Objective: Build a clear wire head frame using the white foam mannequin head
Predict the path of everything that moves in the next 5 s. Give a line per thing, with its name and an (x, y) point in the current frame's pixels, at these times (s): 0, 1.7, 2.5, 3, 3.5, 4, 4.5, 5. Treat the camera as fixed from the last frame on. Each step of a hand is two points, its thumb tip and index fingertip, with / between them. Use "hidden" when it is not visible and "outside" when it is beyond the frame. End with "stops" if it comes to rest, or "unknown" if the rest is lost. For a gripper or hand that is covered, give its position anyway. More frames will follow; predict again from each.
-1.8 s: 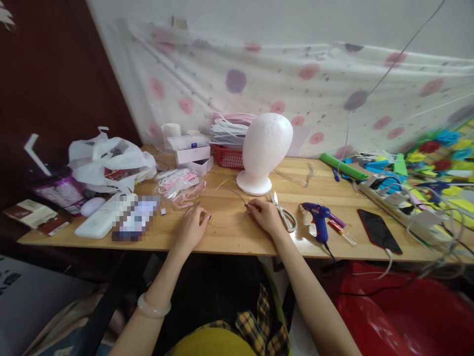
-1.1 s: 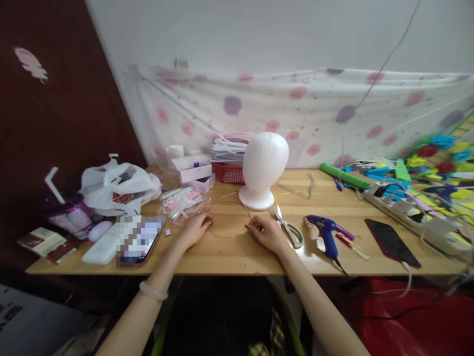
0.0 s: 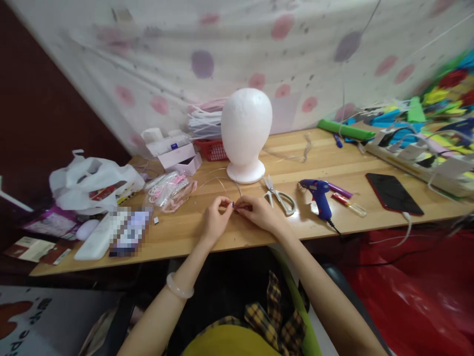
thin wire hoop frame with cross strands: (226, 195) (218, 173) (212, 173) (219, 176) (227, 181) (229, 182) (221, 201) (217, 215)
left hand: (231, 205)/(230, 205) (216, 183)/(214, 179) (210, 184)/(208, 180) (216, 186)/(216, 183) (224, 189)/(223, 186) (226, 190)/(230, 196) (197, 199)/(194, 206) (187, 216)/(190, 217)
right hand: (238, 210)/(234, 210) (239, 200)/(246, 184) unknown

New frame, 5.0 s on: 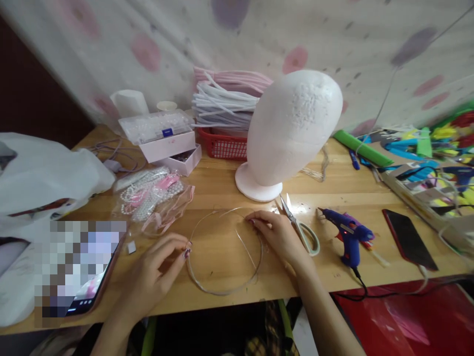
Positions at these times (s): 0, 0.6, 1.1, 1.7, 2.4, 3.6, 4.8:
thin wire hoop frame with cross strands: (225, 252) (224, 262) (242, 270) (246, 269) (247, 268) (239, 268) (236, 265)
left hand: (182, 252)/(187, 253) (190, 242)/(197, 221) (254, 237)/(247, 242) (257, 240)/(252, 252) (249, 244)/(247, 251) (224, 240)/(220, 245) (219, 259)/(216, 260)
right hand: (253, 222)/(246, 221) (261, 242)/(248, 242) (256, 245)/(247, 243) (254, 244)/(254, 249) (270, 251)/(268, 244) (263, 243)/(259, 247) (271, 251)/(267, 244)

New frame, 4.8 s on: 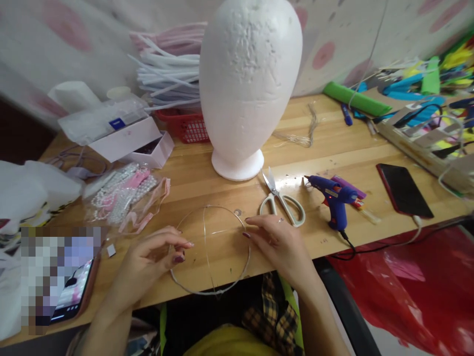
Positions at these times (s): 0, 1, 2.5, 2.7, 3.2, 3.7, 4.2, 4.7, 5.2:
thin wire hoop frame with cross strands: (210, 250) (189, 233) (177, 246) (179, 245) (184, 232) (197, 229) (195, 224) (180, 253) (161, 282)
left hand: (188, 249)/(189, 249) (163, 257)/(171, 258) (159, 249)/(173, 250) (163, 249)/(176, 248) (154, 245)/(169, 249) (160, 247)/(166, 249) (164, 246)/(174, 254) (141, 281)/(163, 288) (155, 303)/(169, 314)
right hand: (250, 230)/(245, 224) (216, 189)/(210, 186) (164, 233)/(162, 235) (164, 234)/(163, 236) (221, 191)/(219, 191) (218, 227)/(210, 236) (224, 208)/(209, 224) (226, 199)/(218, 222) (181, 283)/(194, 272)

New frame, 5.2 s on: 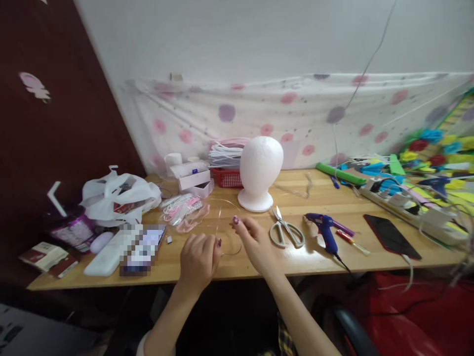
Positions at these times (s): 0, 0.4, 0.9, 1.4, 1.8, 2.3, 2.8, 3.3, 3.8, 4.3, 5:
thin wire hoop frame with cross strands: (221, 227) (230, 227) (235, 231) (234, 230) (235, 227) (237, 225) (240, 218) (233, 215) (239, 201) (238, 194) (241, 192)
left hand: (215, 240)/(218, 253) (225, 251)/(228, 258) (227, 255)/(229, 261) (228, 253)/(227, 262) (229, 251)/(224, 261) (231, 251)/(230, 255) (240, 237)/(238, 243) (242, 229)/(245, 236) (231, 213)/(229, 220) (233, 196)/(234, 204) (236, 194)/(238, 206)
right hand: (234, 219)/(234, 230) (220, 234)/(225, 246) (227, 230)/(229, 240) (231, 245)/(231, 258) (230, 243)/(233, 258) (235, 244)/(239, 256) (244, 231)/(248, 243) (244, 236)/(252, 244) (255, 202)/(252, 207) (241, 199)/(239, 206) (243, 193)/(244, 203)

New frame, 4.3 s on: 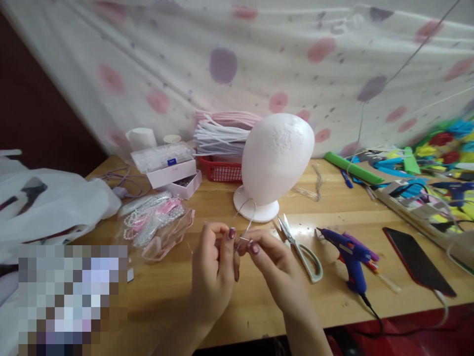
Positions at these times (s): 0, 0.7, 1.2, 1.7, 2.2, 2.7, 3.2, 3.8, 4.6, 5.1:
thin wire hoop frame with cross strands: (241, 225) (246, 223) (246, 223) (250, 229) (251, 224) (257, 226) (257, 228) (255, 234) (251, 234) (249, 222)
left hand: (231, 231)/(231, 240) (237, 229)/(239, 245) (236, 229)/(238, 246) (241, 226)/(242, 243) (249, 230)/(251, 238) (252, 232)/(257, 252) (240, 249)/(237, 259) (257, 239)/(255, 230) (251, 234)/(249, 225) (250, 223)/(244, 215)
right hand: (247, 242)/(241, 253) (251, 230)/(253, 251) (247, 224)/(253, 252) (274, 242)/(273, 264) (260, 254)/(254, 250) (266, 252)/(265, 252) (268, 253)/(266, 255) (269, 248)/(268, 250) (271, 243)/(271, 239) (275, 240)/(271, 226)

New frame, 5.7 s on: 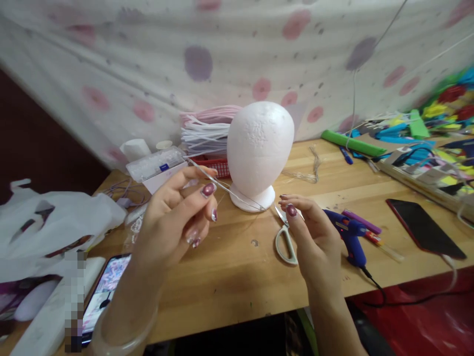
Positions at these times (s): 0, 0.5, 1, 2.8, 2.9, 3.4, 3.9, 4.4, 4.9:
thin wire hoop frame with cross strands: (226, 188) (210, 207) (209, 222) (214, 269) (213, 265) (215, 260) (214, 249) (216, 250) (218, 252)
left hand: (217, 187)/(215, 178) (189, 209)/(187, 197) (164, 247)/(169, 235) unknown
right hand: (289, 208)/(283, 206) (224, 246)/(225, 235) (223, 254)/(216, 255) (260, 227)/(236, 230) (254, 230)/(237, 229) (253, 234)/(243, 220) (250, 240)/(247, 221) (234, 251)/(230, 243) (231, 254)/(222, 249)

